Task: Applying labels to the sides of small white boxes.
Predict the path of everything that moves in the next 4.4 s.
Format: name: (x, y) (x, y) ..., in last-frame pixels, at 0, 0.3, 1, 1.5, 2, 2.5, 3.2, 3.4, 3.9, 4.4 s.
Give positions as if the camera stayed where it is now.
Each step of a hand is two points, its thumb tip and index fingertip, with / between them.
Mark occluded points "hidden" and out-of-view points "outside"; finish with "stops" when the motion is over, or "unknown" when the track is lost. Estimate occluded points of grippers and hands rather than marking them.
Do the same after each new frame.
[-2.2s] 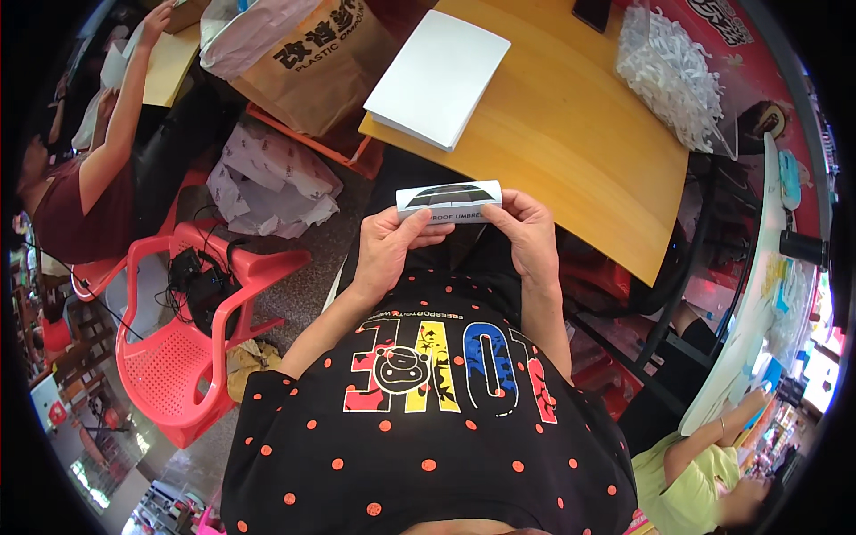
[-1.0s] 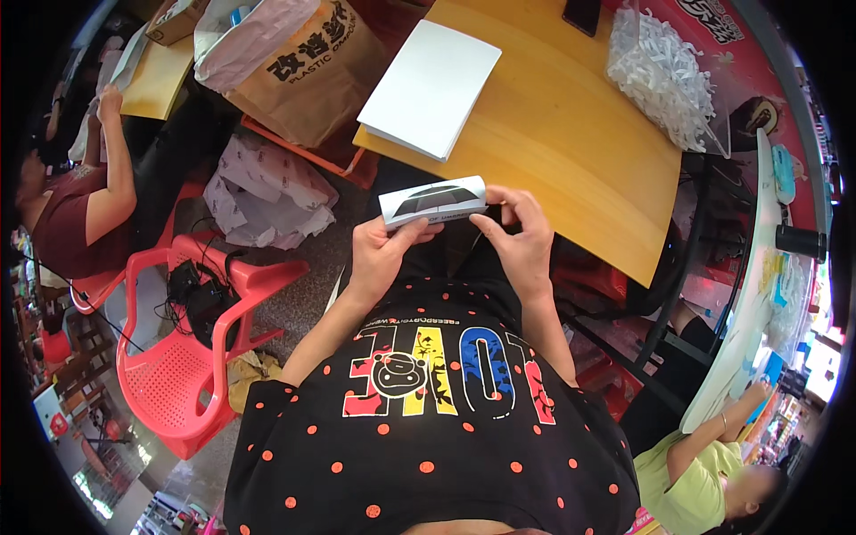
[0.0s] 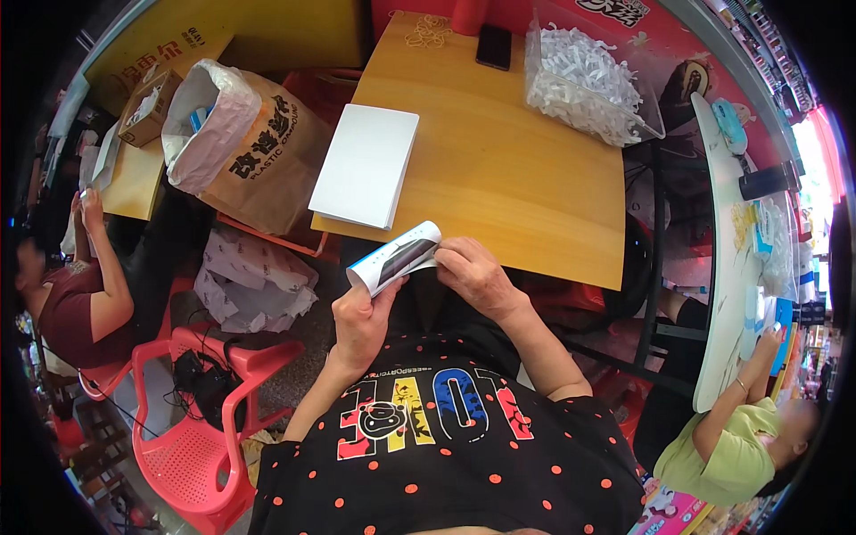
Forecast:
printed paper umbrella sleeve: (395, 258) (393, 259) (395, 265) (401, 270) (402, 273) (406, 273) (423, 270) (420, 269) (399, 250) (410, 254)
left hand: (392, 280)/(395, 263) (395, 282)/(393, 265) (394, 288)/(392, 271) (400, 297)/(397, 281) (392, 300)/(394, 282) (397, 300)/(399, 283) (412, 298)/(417, 280) (415, 290)/(415, 274) (382, 262)/(394, 251) (394, 263)/(405, 257)
right hand: (442, 271)/(441, 260) (442, 268)/(442, 259) (444, 270)/(449, 264) (449, 267)/(449, 265) (450, 274)/(454, 278) (450, 264)/(449, 263) (488, 331)/(494, 327) (613, 117)/(603, 116) (490, 227)/(493, 222) (459, 246)/(463, 242)

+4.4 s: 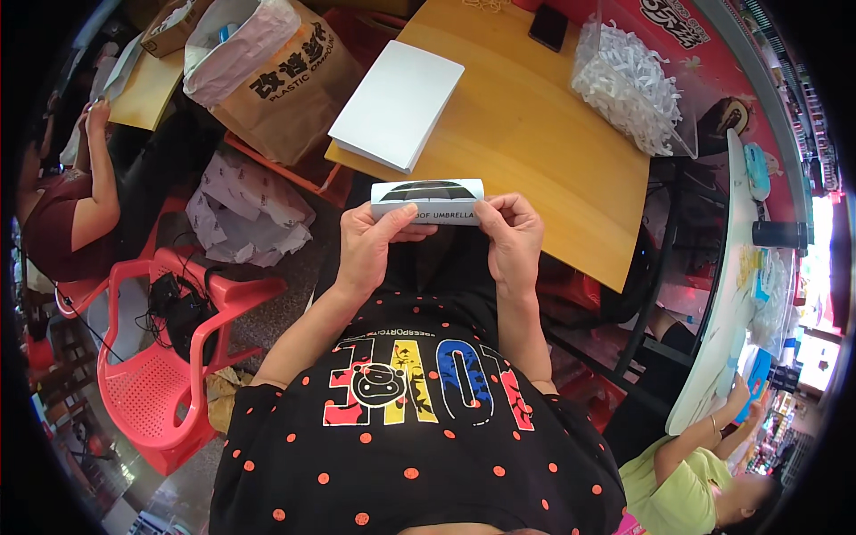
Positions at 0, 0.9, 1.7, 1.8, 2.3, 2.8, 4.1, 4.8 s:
printed paper umbrella sleeve: (428, 202) (426, 209) (214, 103) (173, 41) hidden hidden hidden hidden
printed paper umbrella sleeve: (397, 104) (397, 104) (397, 104) (397, 104) (397, 104) (391, 108) (404, 223) (404, 216)
left hand: (410, 207)/(421, 204) (398, 206)/(411, 208) (192, 132)/(195, 154) (168, 68)/(163, 82) (288, 146)/(278, 130) (319, 211)/(323, 201) (367, 243)/(386, 237) (374, 240)/(387, 226)
right hand: (480, 205)/(484, 202) (470, 210)/(455, 211) (462, 210)/(447, 210) (458, 213)/(445, 211) (407, 173)/(416, 138) (414, 170)/(404, 158) (449, 209)/(441, 204) (451, 210)/(453, 209)

